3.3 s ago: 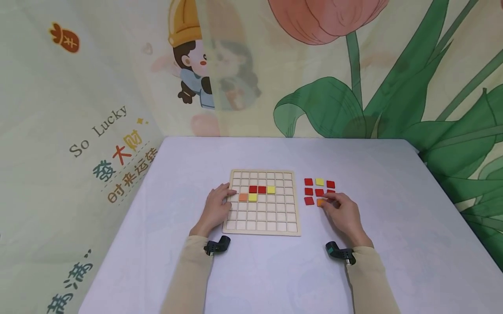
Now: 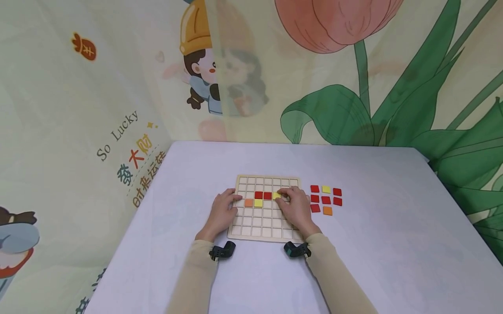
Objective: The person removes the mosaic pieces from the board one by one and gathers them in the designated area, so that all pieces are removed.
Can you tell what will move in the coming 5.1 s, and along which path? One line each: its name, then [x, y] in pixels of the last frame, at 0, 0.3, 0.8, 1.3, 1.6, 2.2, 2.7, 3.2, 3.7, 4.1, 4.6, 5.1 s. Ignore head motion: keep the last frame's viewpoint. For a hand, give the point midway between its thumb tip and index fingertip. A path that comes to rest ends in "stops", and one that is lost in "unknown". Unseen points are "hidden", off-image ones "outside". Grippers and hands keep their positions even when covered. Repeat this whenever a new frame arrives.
yellow square tile: [277, 195] [277, 196] [276, 195] [276, 196] [277, 195] [281, 196] [289, 203] [305, 206] [328, 208] [340, 210] stops
right hand: [276, 196] [276, 196] [276, 196] [276, 196] [276, 195] [281, 195] [288, 202] [304, 207] [328, 210] [341, 211] stops

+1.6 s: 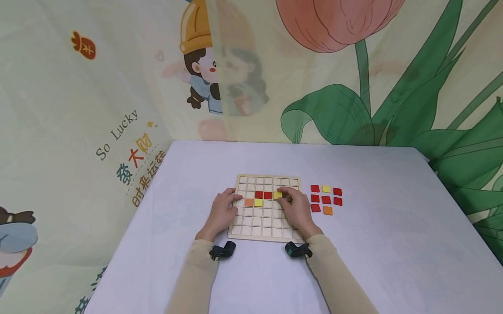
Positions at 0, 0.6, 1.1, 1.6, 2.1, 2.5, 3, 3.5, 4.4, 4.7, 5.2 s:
yellow square tile: [277, 194] [281, 196] [289, 203] [305, 206] [328, 208] [340, 210] stops
right hand: [276, 195] [281, 195] [288, 202] [305, 207] [328, 210] [341, 211] stops

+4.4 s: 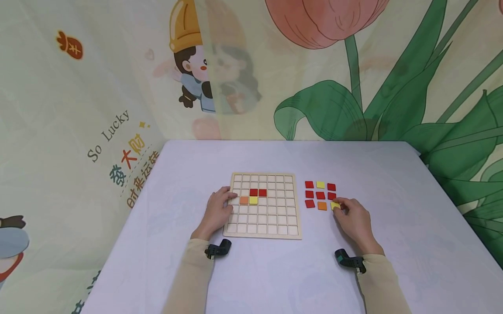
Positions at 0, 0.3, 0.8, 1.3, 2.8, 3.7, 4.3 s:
right hand: [335, 206] [335, 206] [337, 205] [335, 201] [272, 202] [255, 202] [252, 201]

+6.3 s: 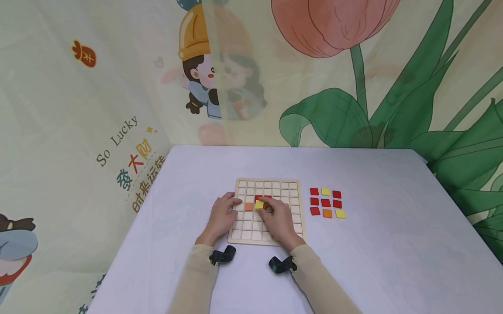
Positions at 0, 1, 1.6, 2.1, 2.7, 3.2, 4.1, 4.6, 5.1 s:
yellow square tile: [259, 205] [281, 203] [286, 208] [301, 213] [316, 217] [319, 220] stops
right hand: [257, 205] [280, 202] [286, 208] [301, 213] [317, 217] [319, 220] stops

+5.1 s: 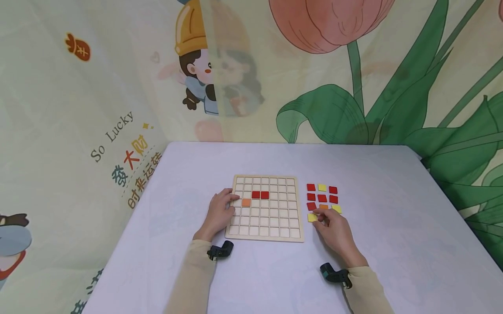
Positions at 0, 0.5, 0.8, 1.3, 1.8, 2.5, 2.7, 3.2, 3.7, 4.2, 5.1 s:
right hand: [314, 219] [309, 213] [297, 210] [276, 208] [258, 207] [248, 207] [247, 204] [247, 202] [247, 203] [245, 203] [251, 205]

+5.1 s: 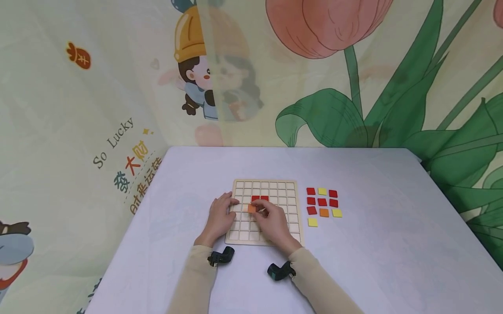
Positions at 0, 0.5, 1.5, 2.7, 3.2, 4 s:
light orange square tile: [252, 208] [264, 205] [282, 212] [318, 217] [322, 222] [327, 222]
right hand: [251, 209] [263, 205] [282, 211] [318, 217] [323, 220] [327, 222]

